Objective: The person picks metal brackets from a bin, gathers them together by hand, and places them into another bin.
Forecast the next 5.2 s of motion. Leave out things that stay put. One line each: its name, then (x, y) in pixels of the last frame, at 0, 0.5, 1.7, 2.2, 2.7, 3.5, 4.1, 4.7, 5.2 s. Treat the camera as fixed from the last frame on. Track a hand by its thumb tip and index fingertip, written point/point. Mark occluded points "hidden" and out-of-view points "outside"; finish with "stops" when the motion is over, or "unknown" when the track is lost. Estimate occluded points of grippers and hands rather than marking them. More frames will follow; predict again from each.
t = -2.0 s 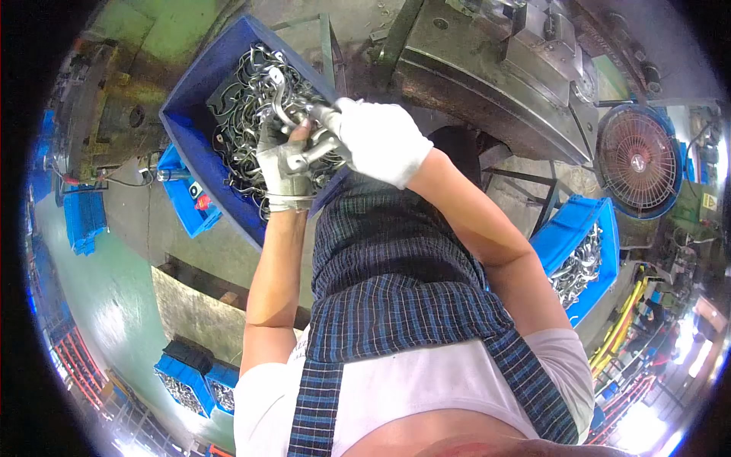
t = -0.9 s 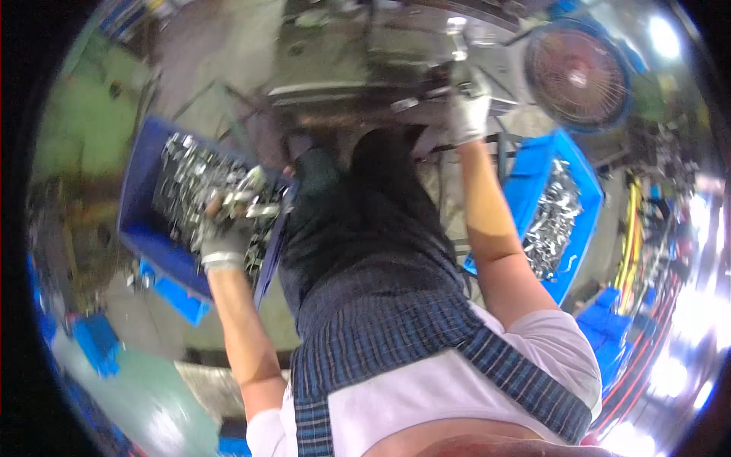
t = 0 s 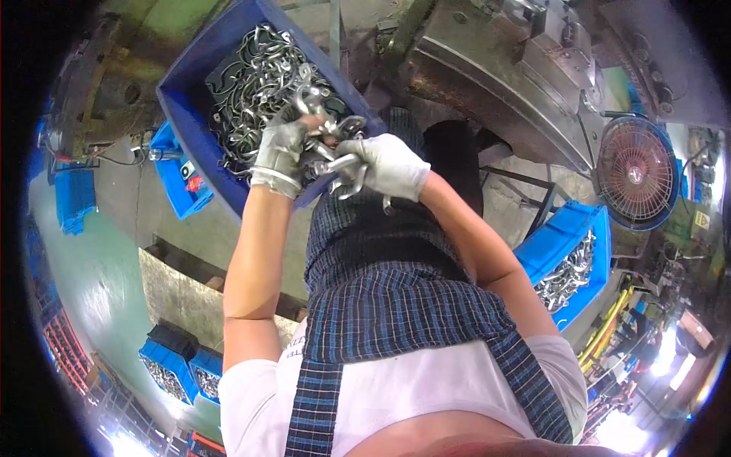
bunch of curved metal brackets: (348, 171) (388, 199) (565, 118) (446, 168) (456, 181) (458, 190) (509, 180) (569, 124) (562, 121)
bunch of curved metal brackets: (320, 120) (306, 129) (345, 119) (436, 123) (450, 129) (439, 121) (406, 142) stops
left hand: (322, 113)/(319, 110) (290, 114)/(285, 111) (328, 96)/(334, 100) (443, 111)/(442, 114) (457, 127)/(460, 129) (454, 132)/(452, 129) (412, 128)/(414, 122) (413, 145)/(414, 133) (410, 141)/(415, 139)
right hand: (346, 171)/(338, 159) (397, 201)/(385, 188) (569, 120)/(572, 108) (449, 163)/(460, 128) (461, 168)/(470, 144) (455, 176)/(455, 153) (520, 177)/(512, 165) (574, 129)/(579, 120) (565, 130)/(577, 114)

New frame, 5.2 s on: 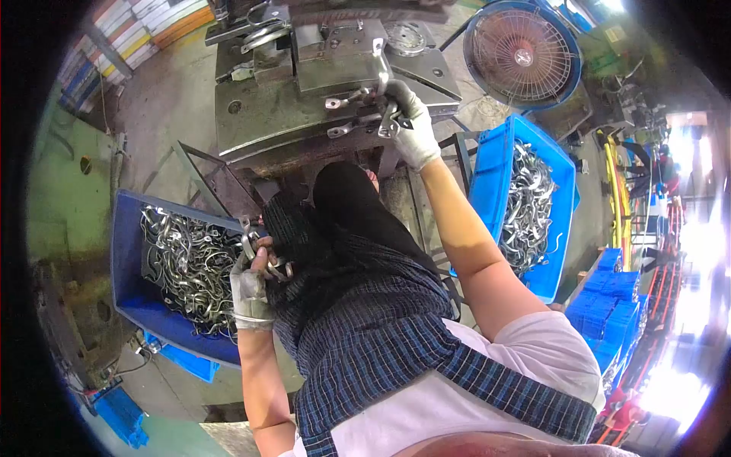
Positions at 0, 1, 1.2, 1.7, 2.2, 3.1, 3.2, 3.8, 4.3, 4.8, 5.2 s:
bunch of curved metal brackets: (260, 249) (328, 228) (336, 207) (326, 197) (324, 273) (269, 236) (266, 232) (258, 236) (249, 235) (269, 235) (300, 207)
bunch of curved metal brackets: hidden hidden hidden hidden (344, 242) (380, 66) (378, 74) (328, 186) (386, 84) (395, 97) (321, 205)
left hand: (264, 248)/(270, 240) (316, 213)/(335, 214) (337, 191)/(343, 196) (325, 205)/(330, 194) (315, 252)/(313, 238) (223, 232)/(240, 211) (219, 225)/(237, 206) (250, 223)/(249, 201) (257, 248)/(229, 219) (262, 243)/(263, 233) (305, 214)/(305, 194)
right hand: (382, 110)/(378, 86) (484, 180)/(477, 170) (350, 218)/(349, 208) (333, 211)/(324, 203) (363, 252)/(362, 246) (372, 79)/(377, 70) (368, 85)/(378, 67) (346, 197)/(335, 183) (386, 98)/(390, 77) (398, 96)/(402, 79) (321, 211)/(311, 181)

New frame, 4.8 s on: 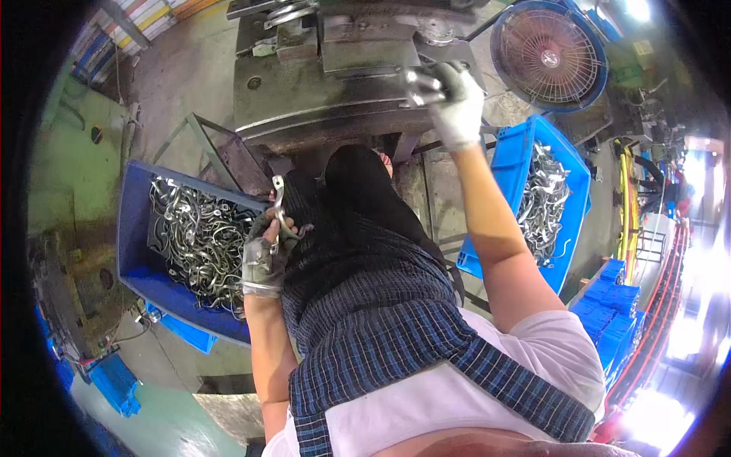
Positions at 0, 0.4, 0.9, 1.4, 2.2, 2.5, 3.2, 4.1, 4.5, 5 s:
bunch of curved metal brackets: (282, 215) (317, 190) (284, 205) (234, 211) hidden hidden hidden hidden hidden hidden
bunch of curved metal brackets: (423, 87) (338, 189) (404, 116) (405, 87) (366, 182) (416, 127) (400, 96) (281, 254) (404, 126) (407, 92)
bunch of curved metal brackets: hidden hidden hidden hidden hidden hidden hidden (232, 278) (212, 277) (225, 247)
left hand: (274, 223)/(276, 212) (321, 197)/(323, 177) (272, 204)/(282, 197) (218, 222)/(216, 212) (226, 232)/(225, 221) (256, 240)/(254, 223) (245, 234)/(244, 231) (226, 278)/(225, 263) (211, 265)/(217, 269) (219, 242)/(224, 232)
right hand: (426, 86)/(432, 69) (337, 195)/(329, 164) (414, 109)/(410, 90) (408, 81)/(407, 66) (361, 172)/(356, 150) (429, 106)/(422, 93) (416, 82)/(413, 70) (266, 250)/(251, 241) (411, 115)/(409, 94) (416, 87)/(416, 65)

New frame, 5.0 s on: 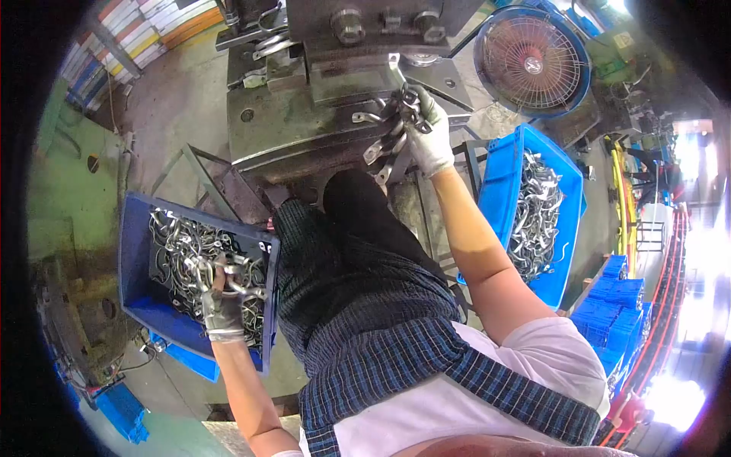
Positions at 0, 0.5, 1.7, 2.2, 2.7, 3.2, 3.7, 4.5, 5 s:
bunch of curved metal brackets: (395, 117) (331, 216) (399, 115) (388, 121) (391, 112) (565, 211) hidden hidden hidden
bunch of curved metal brackets: (228, 278) (224, 258) (231, 303) (232, 297) (236, 296) (224, 307) (232, 288) stops
bunch of curved metal brackets: hidden hidden hidden hidden hidden hidden hidden (357, 158) (392, 87)
left hand: (222, 272)/(226, 263) (232, 251)/(235, 241) (229, 299)/(221, 285) (228, 292)/(223, 278) (239, 296)/(233, 284) (211, 294)/(212, 285) (215, 299)/(222, 286) (228, 291)/(229, 290) (221, 283)/(225, 279)
right hand: (403, 111)/(402, 89) (335, 203)/(317, 177) (401, 96)/(402, 84) (391, 114)/(398, 95) (388, 112)/(396, 97) (558, 218)/(570, 211) (338, 235)/(331, 214) (368, 168)/(363, 171) (391, 94)/(386, 95)

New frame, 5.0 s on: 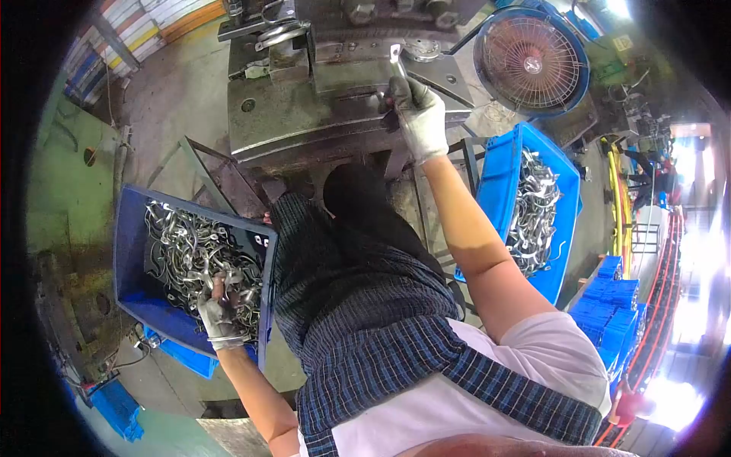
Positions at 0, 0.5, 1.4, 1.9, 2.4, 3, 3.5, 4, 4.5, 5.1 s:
bunch of curved metal brackets: (226, 286) (249, 246) (201, 293) (250, 239) (255, 240) (246, 234) hidden hidden hidden hidden
bunch of curved metal brackets: (395, 80) (291, 260) (394, 95) (324, 238) (399, 105) (404, 117) (335, 197) (396, 110) (444, 117) hidden
left hand: (217, 275)/(222, 272) (268, 250)/(266, 243) (194, 289)/(192, 284) (245, 234)/(243, 225) (246, 241)/(249, 236) (264, 245)/(257, 241) (260, 258)/(254, 245) (244, 292)/(240, 277) (232, 303)/(232, 296) (202, 299)/(202, 290)
right hand: (394, 86)/(389, 88) (296, 252)/(273, 227) (403, 90)/(397, 88) (331, 214)/(299, 184) (407, 104)/(405, 84) (410, 116)/(425, 96) (336, 186)/(323, 174) (399, 97)/(397, 91) (459, 118)/(454, 113) (434, 192)/(426, 171)

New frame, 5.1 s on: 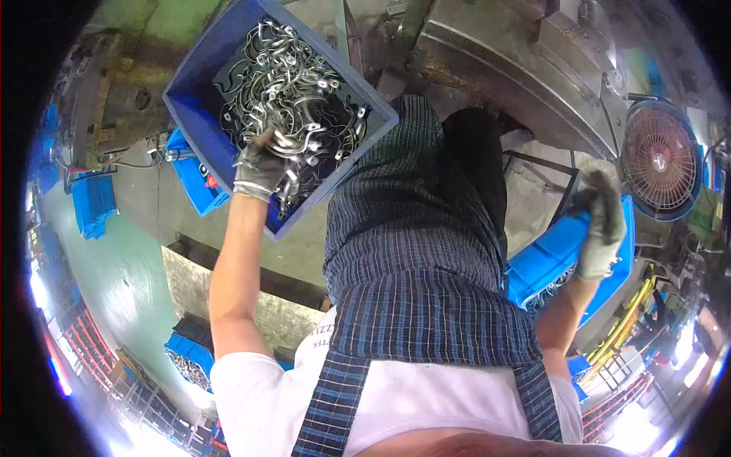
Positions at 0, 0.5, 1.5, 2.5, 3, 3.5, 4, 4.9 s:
bunch of curved metal brackets: (291, 146) (316, 128) (329, 136) (303, 106) (321, 140) (342, 122) (346, 104) (307, 146)
bunch of curved metal brackets: hidden hidden (610, 115) (351, 114) (572, 122) (592, 101) (403, 135) (589, 99)
left hand: (273, 134)/(279, 125) (295, 117)/(307, 111) (319, 113)/(328, 118) (334, 95)/(342, 91) (312, 114)/(322, 123) (340, 108)/(347, 112) (360, 102)/(364, 98) (312, 117)/(317, 118)
right hand: (592, 198)/(592, 177) (479, 409)/(488, 395) (615, 120)/(596, 119) (355, 106)/(352, 86) (587, 128)/(582, 112) (599, 100)/(597, 91) (411, 134)/(412, 102) (591, 102)/(602, 93)

